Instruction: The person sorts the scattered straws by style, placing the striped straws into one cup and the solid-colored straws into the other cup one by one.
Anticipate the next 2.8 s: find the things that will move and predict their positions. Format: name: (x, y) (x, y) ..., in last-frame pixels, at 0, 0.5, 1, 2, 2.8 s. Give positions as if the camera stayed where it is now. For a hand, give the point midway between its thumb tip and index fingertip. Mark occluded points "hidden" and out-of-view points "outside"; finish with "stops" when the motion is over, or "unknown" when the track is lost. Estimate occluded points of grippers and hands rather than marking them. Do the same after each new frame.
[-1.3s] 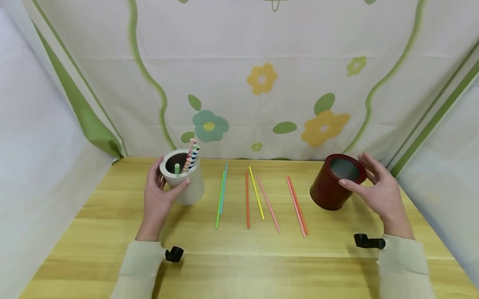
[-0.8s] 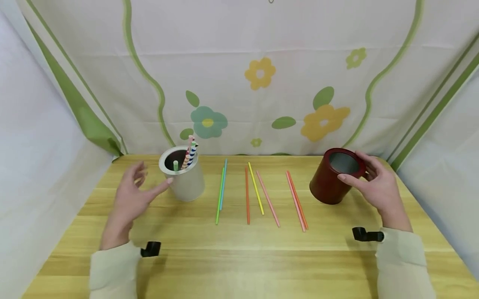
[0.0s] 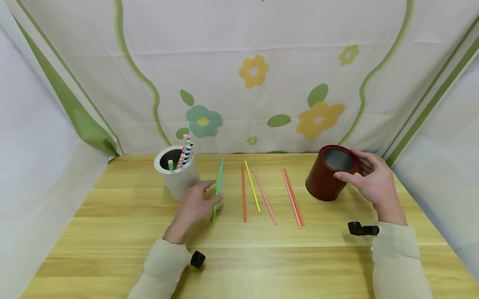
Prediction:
green straw: (217, 194) (217, 193) (219, 194) (230, 191) (260, 164)
left hand: (217, 189) (217, 190) (219, 191) (231, 185) (261, 157)

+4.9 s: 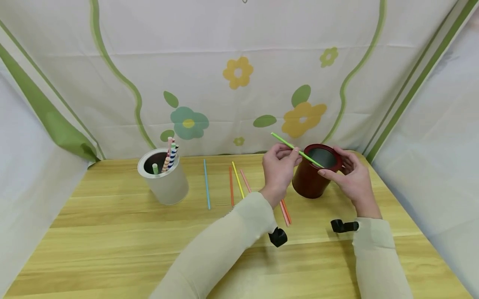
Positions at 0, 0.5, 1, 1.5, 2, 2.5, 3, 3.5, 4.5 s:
green straw: (298, 150) (302, 151) (304, 152) (306, 151) (306, 153) (313, 160) stops
left hand: (299, 148) (306, 151) (308, 151) (310, 151) (311, 150) (312, 149) (305, 151) (268, 169) (209, 176)

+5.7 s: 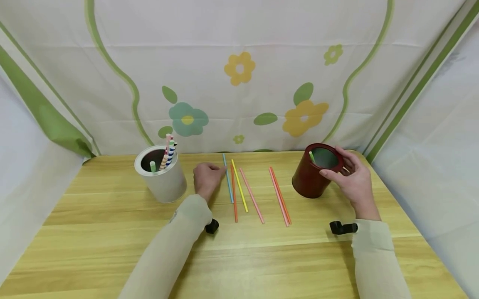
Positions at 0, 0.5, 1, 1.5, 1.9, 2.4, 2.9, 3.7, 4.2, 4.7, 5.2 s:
blue straw: (228, 178) (227, 177) (226, 179) (226, 181) (224, 178) (227, 172) (236, 165) (265, 146) (287, 138) (297, 145) (307, 145)
left hand: (223, 170) (225, 172) (225, 175) (225, 173) (222, 168) (223, 162) (231, 154) (261, 139) (284, 131) (297, 140) (310, 142)

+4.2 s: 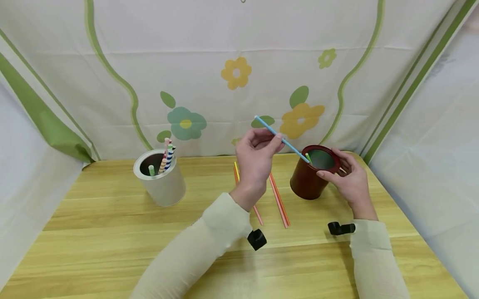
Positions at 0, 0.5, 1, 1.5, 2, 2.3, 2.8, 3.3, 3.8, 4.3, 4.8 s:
blue straw: (283, 140) (294, 147) (303, 147) (301, 147) (304, 152) (305, 154) (305, 154) (308, 158) stops
left hand: (280, 134) (293, 142) (306, 144) (302, 144) (306, 149) (309, 154) (310, 153) (309, 154) (300, 157) (258, 161) (236, 176)

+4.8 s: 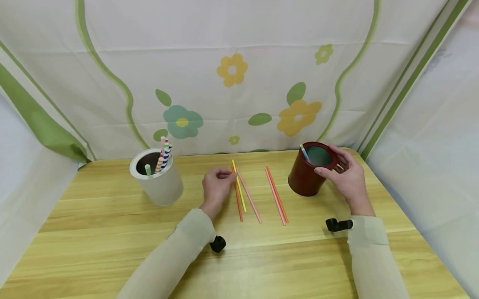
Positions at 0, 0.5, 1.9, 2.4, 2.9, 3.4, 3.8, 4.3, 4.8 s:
orange straw: (237, 194) (236, 195) (237, 194) (235, 195) (234, 193) (239, 182) (248, 170) (264, 157) (283, 139)
left hand: (234, 175) (234, 180) (233, 184) (231, 181) (229, 178) (229, 164) (234, 153) (245, 140) (264, 126)

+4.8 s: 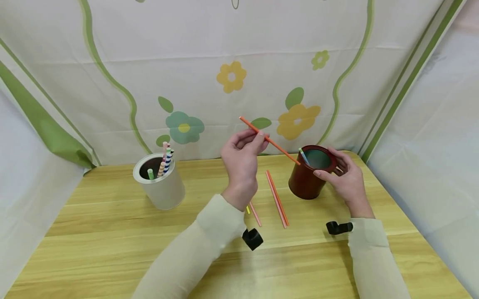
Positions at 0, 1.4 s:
orange straw: (269, 140) (298, 152)
left hand: (262, 129) (299, 147)

